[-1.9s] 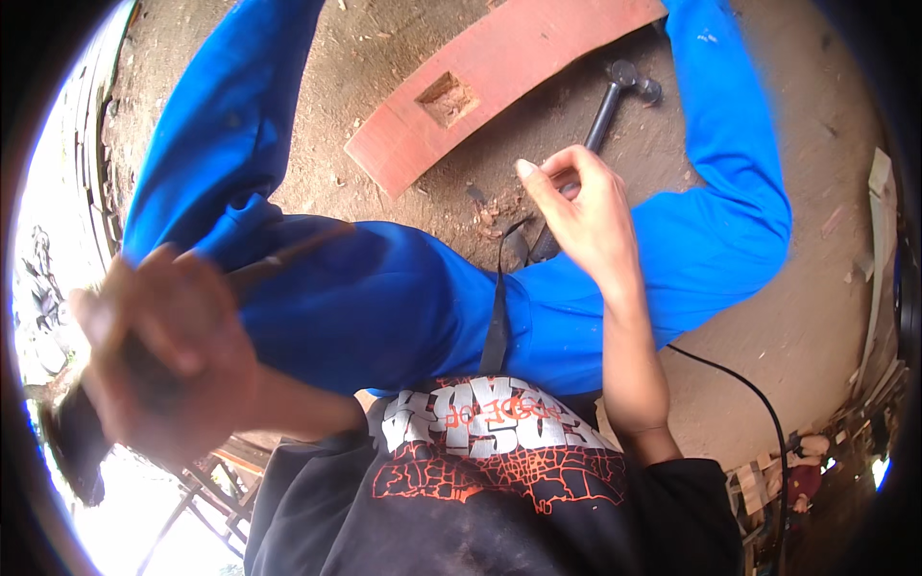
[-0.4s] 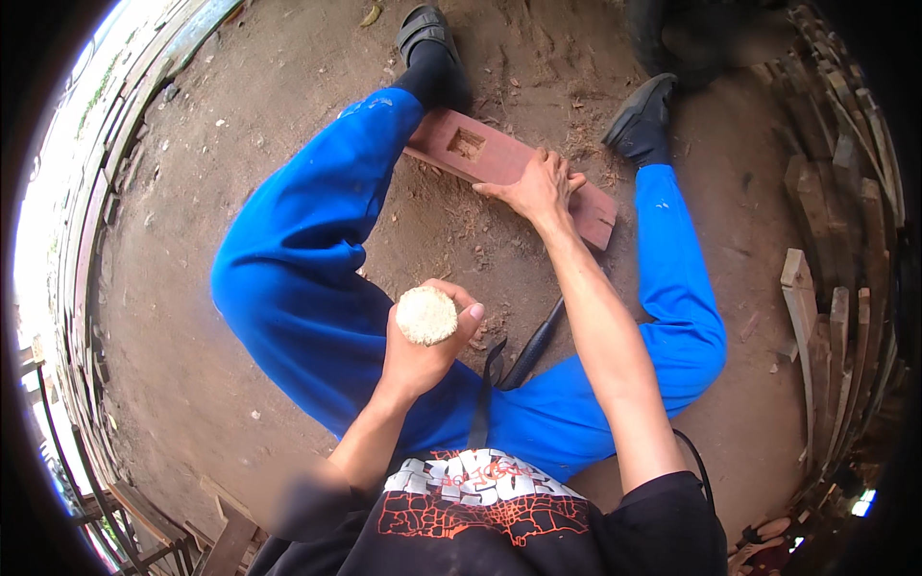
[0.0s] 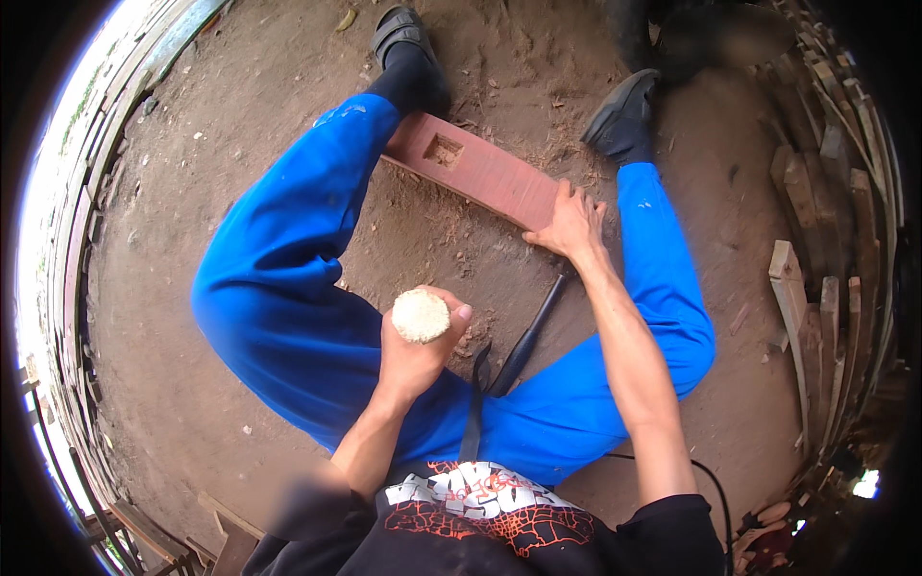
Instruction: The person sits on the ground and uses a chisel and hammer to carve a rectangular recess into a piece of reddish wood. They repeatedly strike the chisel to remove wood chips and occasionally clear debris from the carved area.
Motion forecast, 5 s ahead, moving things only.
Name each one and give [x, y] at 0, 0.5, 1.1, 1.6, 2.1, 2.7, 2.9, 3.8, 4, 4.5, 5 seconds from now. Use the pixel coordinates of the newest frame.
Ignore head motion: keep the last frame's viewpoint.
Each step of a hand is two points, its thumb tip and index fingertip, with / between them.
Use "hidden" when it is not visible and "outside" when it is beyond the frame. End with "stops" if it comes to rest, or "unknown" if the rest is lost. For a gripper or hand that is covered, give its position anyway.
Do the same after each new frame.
reddish wooden plank with a recess: [490, 176] [460, 202] [455, 259] [455, 259] [455, 259] [455, 259] [455, 259] [461, 267] [461, 268] [459, 270] [334, 279]
wooden-handled chisel: [422, 323] [428, 315] [328, 292] [390, 150] [390, 150] [259, 216] [251, 217] [273, 223] [274, 225] [261, 221] [223, 244]
ball-peen hammer with black grip: [542, 314] [542, 314] [542, 318] [544, 320] [561, 310] [437, 274] [440, 278] [434, 359] [448, 359] [466, 358] [469, 163]
left hand: [467, 311]/[458, 311] [476, 302]/[468, 305] [352, 234]/[351, 239] [413, 109]/[409, 127] [414, 109]/[411, 125] [250, 158]/[257, 183] [244, 161]/[250, 188] [273, 159]/[275, 185] [281, 166]/[280, 194] [265, 165]/[266, 190] [216, 191]/[224, 214]
right hand: [531, 236]/[569, 181] [472, 259]/[515, 211] [533, 308]/[552, 321] [535, 307]/[550, 320] [555, 298]/[556, 302] [458, 269]/[465, 246] [462, 275]/[471, 250] [447, 347]/[449, 330] [464, 353]/[467, 344] [501, 365]/[506, 345] [471, 157]/[478, 127]

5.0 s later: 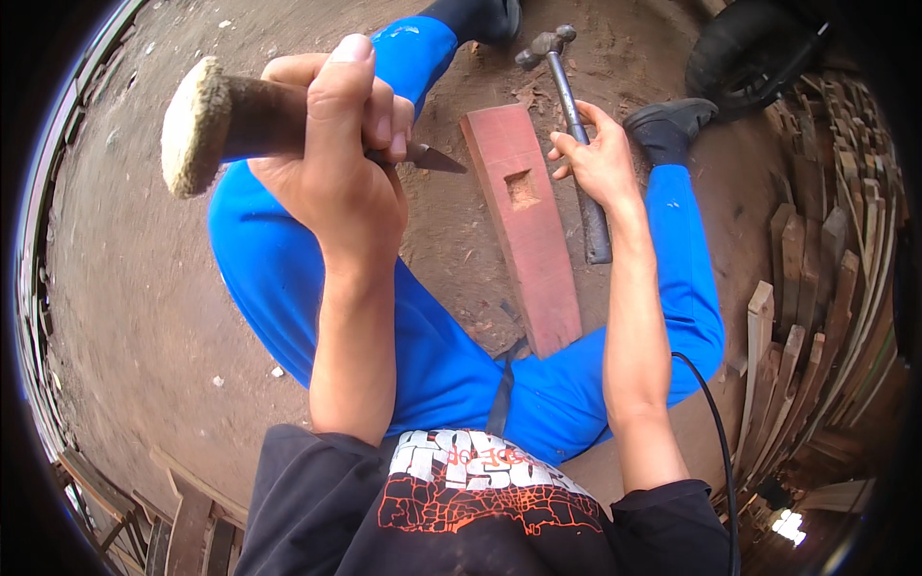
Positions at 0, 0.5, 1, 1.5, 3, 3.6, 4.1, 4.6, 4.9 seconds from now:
reddish wooden plank with a recess: [530, 235] [530, 235] [567, 272] [538, 259] stops
wooden-handled chisel: [329, 132] [339, 130] [451, 142] [534, 177] [553, 138] [550, 140] [559, 136] stops
ball-peen hammer with black grip: [579, 138] [584, 176] [557, 181] [573, 206] [729, 205] [821, 395] [752, 247] [785, 111] [746, 123]
left hand: [358, 47]/[344, 88] [374, 52]/[357, 94] [475, 70]/[447, 107] [569, 136]/[557, 154] [593, 107]/[574, 116] [596, 102]/[581, 98] [599, 103]/[582, 101] stops
right hand: [560, 129]/[569, 102] [567, 174]/[563, 149] [550, 179]/[551, 159] [562, 203]/[570, 175] [743, 177]/[714, 182] [810, 401]/[804, 409] [757, 257]/[740, 277] [766, 75]/[771, 117] [729, 88]/[746, 133]

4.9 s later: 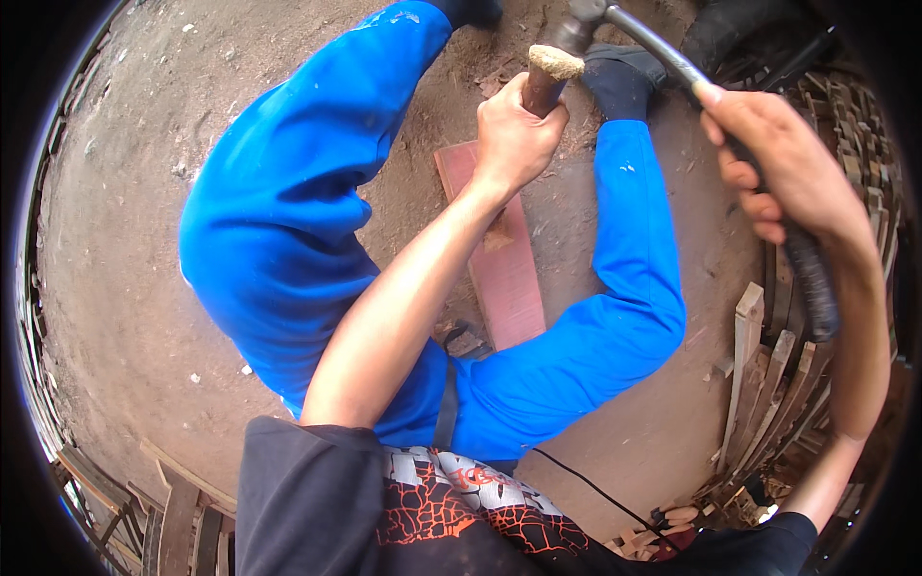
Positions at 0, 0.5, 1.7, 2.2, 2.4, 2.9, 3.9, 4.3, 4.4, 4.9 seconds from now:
wooden-handled chisel: [521, 135] [491, 137] [513, 141] [506, 133] [506, 136] [498, 148] [542, 162] [551, 170] [543, 168] [518, 149]
ball-peen hammer with black grip: [735, 127] [671, 156] [729, 67] [755, 53] [727, 100] [629, 340] [618, 323] stops
left hand: [564, 101]/[550, 100] [513, 90]/[504, 100] [553, 100]/[541, 92] [531, 89]/[523, 90] [534, 98]/[531, 92] [543, 92]/[526, 98] [571, 126]/[543, 133] [577, 148]/[554, 155] [567, 138]/[545, 148] [544, 109]/[533, 119]
right hand: [714, 83]/[734, 138] [663, 152]/[682, 197] [711, 40]/[730, 101] [708, 33]/[730, 91] [682, 72]/[701, 126] [633, 330]/[624, 355] [612, 322]/[605, 345] [611, 319]/[602, 341] stops

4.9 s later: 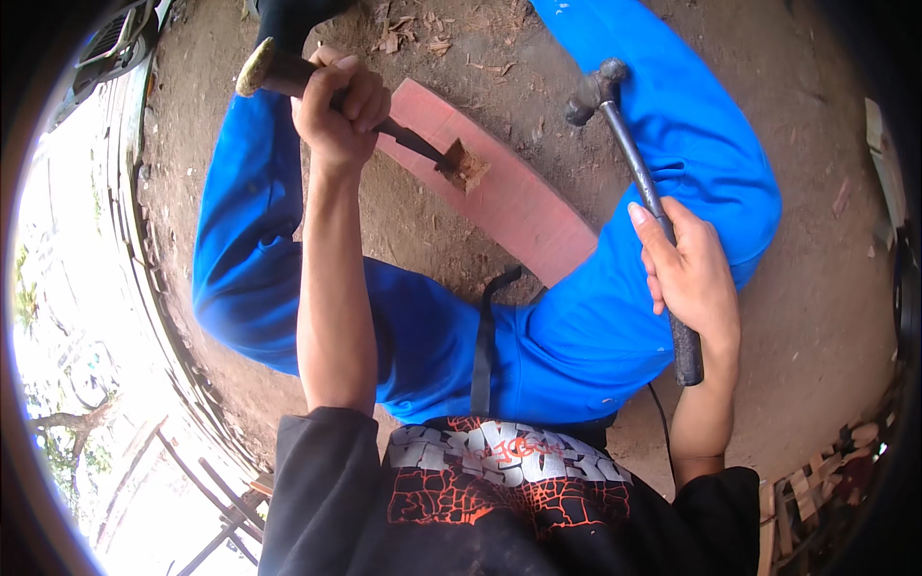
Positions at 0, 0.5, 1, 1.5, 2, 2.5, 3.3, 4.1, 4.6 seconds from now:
wooden-handled chisel: [357, 111] [385, 85] [336, 125] [352, 122] [350, 127] [358, 100] [350, 148] [533, 283] [540, 246]
left hand: [343, 64]/[342, 81] [376, 18]/[372, 35] [301, 60]/[298, 77] [322, 69]/[321, 75] [324, 73]/[322, 85] [342, 38]/[338, 56] [352, 88]/[339, 113] [590, 322]/[581, 307] [604, 277]/[577, 263]
right hand: [638, 211]/[648, 243] [633, 205]/[642, 236] [631, 207]/[640, 238] [629, 205]/[642, 240] [628, 204]/[642, 239] [626, 204]/[639, 236] [626, 207]/[639, 236] [622, 208]/[639, 238] [619, 213]/[639, 236]

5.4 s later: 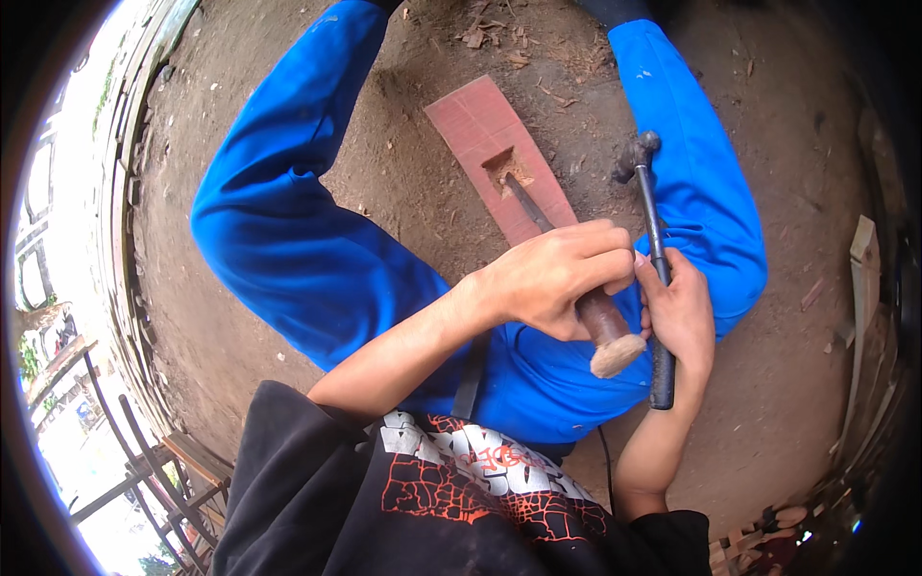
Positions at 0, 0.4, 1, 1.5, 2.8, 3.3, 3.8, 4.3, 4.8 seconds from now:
wooden-handled chisel: [568, 261] [569, 268] [546, 254] [547, 249] [568, 220] [575, 195] [579, 172] [587, 146] [617, 185]
ball-peen hammer with black grip: [658, 259] [660, 259] [659, 260] [660, 259] [641, 398] [701, 350] [748, 506] [835, 500] [790, 394]
left hand: [603, 321]/[608, 283] [601, 314]/[609, 291] [607, 287]/[585, 277] [604, 278]/[584, 268] [630, 228]/[600, 225] [629, 198]/[608, 188] [635, 161]/[598, 171] [628, 131]/[602, 135] [666, 180]/[635, 185]
right hand: [637, 252]/[647, 278] [638, 253]/[646, 280] [637, 254]/[647, 279] [638, 253]/[647, 280] [612, 422]/[613, 410] [675, 365]/[664, 372] [747, 518]/[744, 467] unknown

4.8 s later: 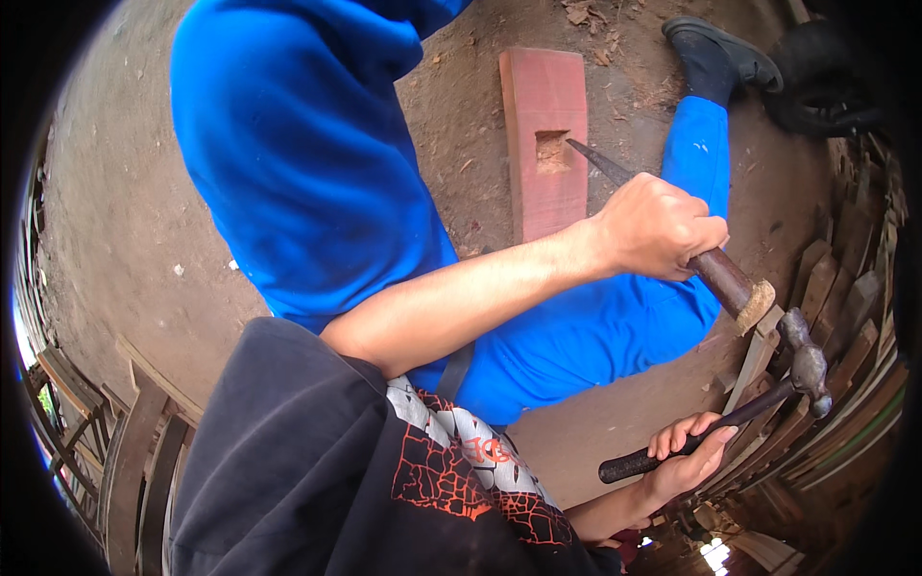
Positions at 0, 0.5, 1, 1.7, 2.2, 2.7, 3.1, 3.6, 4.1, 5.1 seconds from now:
wooden-handled chisel: [668, 226] [643, 221] [635, 221] [633, 217] [634, 198] [633, 208] [626, 206] [629, 200] [633, 185] [663, 199]
ball-peen hammer with black grip: [729, 420] [693, 409] [692, 422] [689, 482] [701, 442] [681, 406] [687, 451] [674, 398] [701, 387] [778, 438]
left hand: [708, 245]/[688, 237] [694, 242]/[657, 235] [683, 243]/[649, 237] [680, 233]/[646, 230] [681, 211]/[657, 209] [681, 219]/[648, 216] [671, 215]/[641, 215] [676, 210]/[646, 207] [680, 202]/[655, 201] [698, 219]/[698, 208]
right hand: [735, 432]/[696, 429] [692, 424]/[654, 418] [682, 438]/[645, 424] [690, 487]/[661, 450] [701, 448]/[660, 428] [688, 422]/[640, 415] [685, 476]/[646, 442] [689, 441]/[646, 424] [722, 404]/[674, 410] [785, 459]/[740, 432]

